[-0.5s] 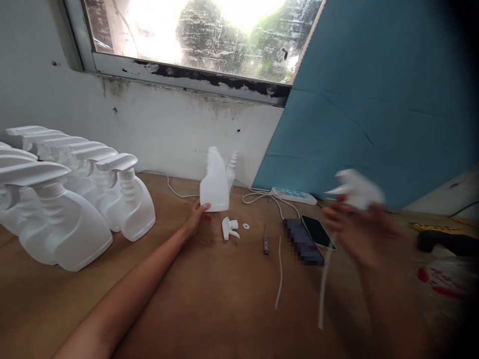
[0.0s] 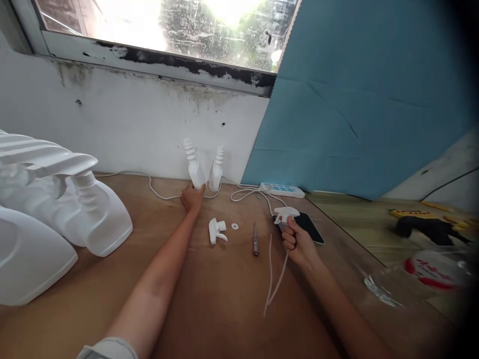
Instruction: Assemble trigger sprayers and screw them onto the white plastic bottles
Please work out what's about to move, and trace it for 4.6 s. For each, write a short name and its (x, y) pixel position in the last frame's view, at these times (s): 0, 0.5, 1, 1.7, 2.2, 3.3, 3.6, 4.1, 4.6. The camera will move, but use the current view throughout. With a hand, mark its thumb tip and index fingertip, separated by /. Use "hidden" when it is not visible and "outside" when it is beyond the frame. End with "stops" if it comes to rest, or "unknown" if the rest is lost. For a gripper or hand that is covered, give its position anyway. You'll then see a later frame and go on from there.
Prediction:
white plastic bottle: (195, 168) (207, 170) stops
white trigger sprayer head: (285, 214) (281, 212) (279, 208) (187, 232) (179, 233) (189, 238) (188, 240) (182, 234) (185, 234)
thin white dip tube: (280, 276) (273, 270) (273, 263) (264, 283) stops
small screwdriver: (254, 242) (254, 242) (254, 242) (254, 242) (254, 242) (216, 271) (221, 262) (203, 277) (211, 277)
left hand: (204, 185)/(197, 187) (212, 185)/(202, 187) (205, 188)/(205, 187) (190, 223)/(190, 224) (190, 221)/(181, 225) (200, 230)/(189, 231) (201, 233)/(189, 232) (195, 227)/(186, 227) (195, 224)/(185, 226)
right hand: (287, 214)/(291, 226) (283, 216)/(278, 220) (277, 214)/(275, 210) (234, 229)/(231, 225) (247, 221)/(241, 215) (208, 268)/(204, 275) (212, 258)/(203, 269) (195, 272)/(184, 272) (202, 269)/(188, 264)

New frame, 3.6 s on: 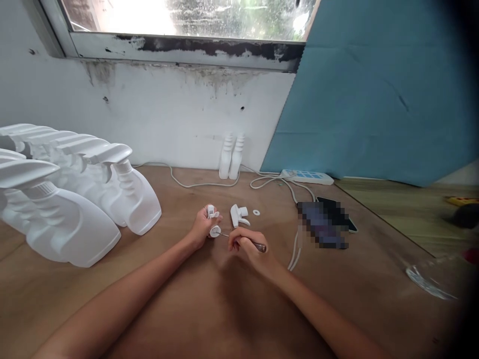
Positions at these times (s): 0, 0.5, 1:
small screwdriver: (248, 241) (232, 253) (239, 254)
left hand: (226, 215)/(214, 214) (220, 209)/(210, 210) (220, 207)/(209, 210)
right hand: (238, 237)/(231, 247) (224, 249)/(213, 248) (230, 246)/(217, 241)

